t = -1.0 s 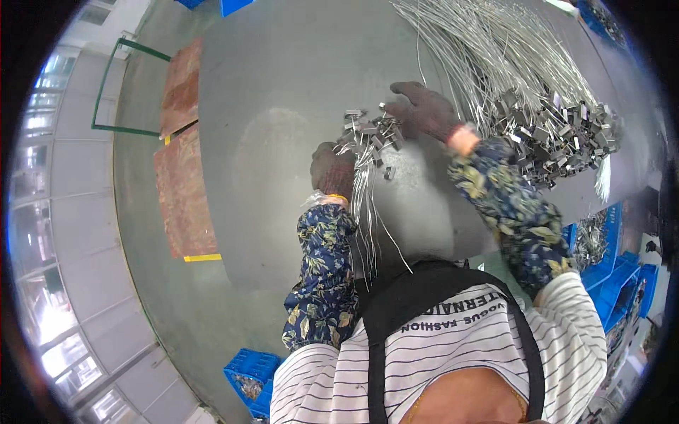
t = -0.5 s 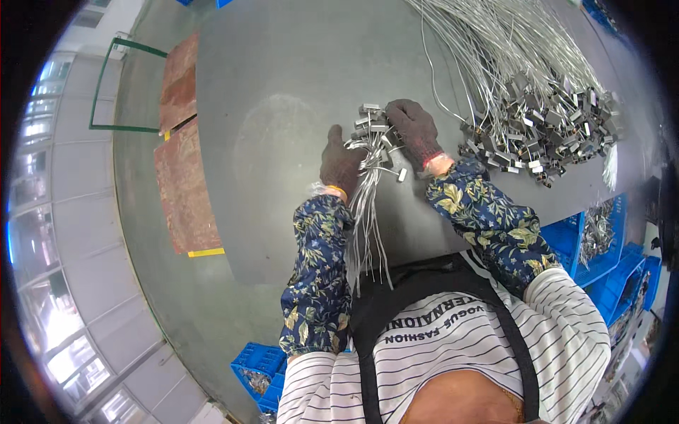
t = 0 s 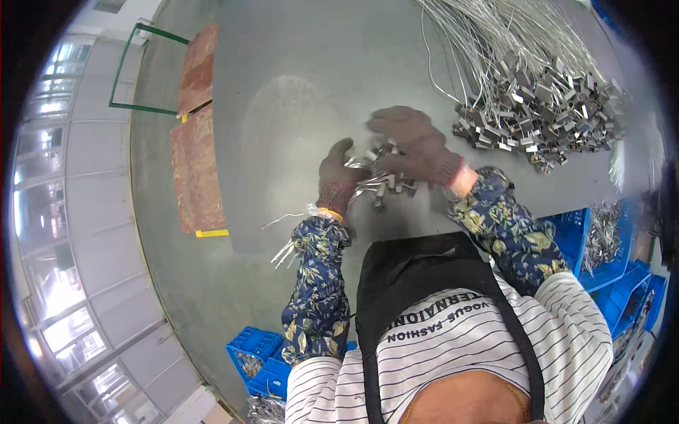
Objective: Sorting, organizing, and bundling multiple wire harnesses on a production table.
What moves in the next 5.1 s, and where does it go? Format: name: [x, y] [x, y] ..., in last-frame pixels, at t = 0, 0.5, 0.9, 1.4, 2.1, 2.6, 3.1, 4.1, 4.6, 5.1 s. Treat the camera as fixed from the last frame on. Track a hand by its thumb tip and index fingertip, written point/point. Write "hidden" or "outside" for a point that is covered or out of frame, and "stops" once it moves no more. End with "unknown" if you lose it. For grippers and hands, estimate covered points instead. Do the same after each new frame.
small bundle of silver wire harnesses with black connectors: [366, 180] [355, 210] [346, 244] [335, 320] [355, 284] [371, 208] [344, 233] [364, 297] [348, 299] [282, 287]
left hand: [363, 169]/[347, 145] [387, 190]/[362, 158] [365, 263]/[323, 231] [348, 325]/[337, 309] [366, 312]/[364, 315] [405, 234]/[406, 232] [392, 258]/[368, 258] [364, 280]/[356, 278] [329, 311]/[320, 307] [303, 277]/[299, 270]
right hand: [378, 144]/[381, 120] [384, 206]/[383, 171] [355, 245]/[342, 227] [343, 328]/[330, 326] [350, 273]/[341, 271] [362, 206]/[350, 216] [355, 238]/[345, 239] [365, 310]/[366, 299] [365, 312]/[366, 300] [313, 316]/[310, 304]

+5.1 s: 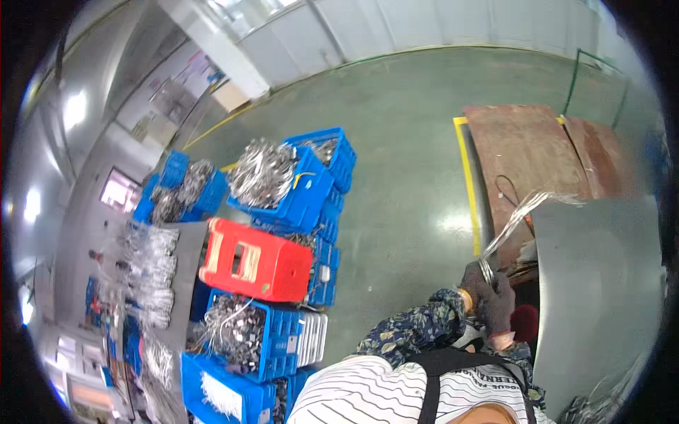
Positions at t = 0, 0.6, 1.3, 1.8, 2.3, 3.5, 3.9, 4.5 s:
small bundle of silver wire harnesses with black connectors: [493, 251] [467, 267] [429, 254] [490, 310] [568, 338] [583, 354] [592, 346] [607, 283]
left hand: [493, 271]/[496, 266] [467, 265]/[471, 257] [411, 263]/[411, 261] [462, 337]/[473, 324] [547, 346]/[545, 337] [524, 357]/[526, 357] [546, 362]/[536, 355] [600, 299]/[590, 302]
right hand: [477, 290]/[482, 284] [464, 306]/[460, 301] [510, 332]/[528, 314] [501, 302]/[489, 279] [619, 306]/[609, 308] [590, 345]/[590, 333] [593, 335]/[590, 330] [448, 409]/[446, 410]

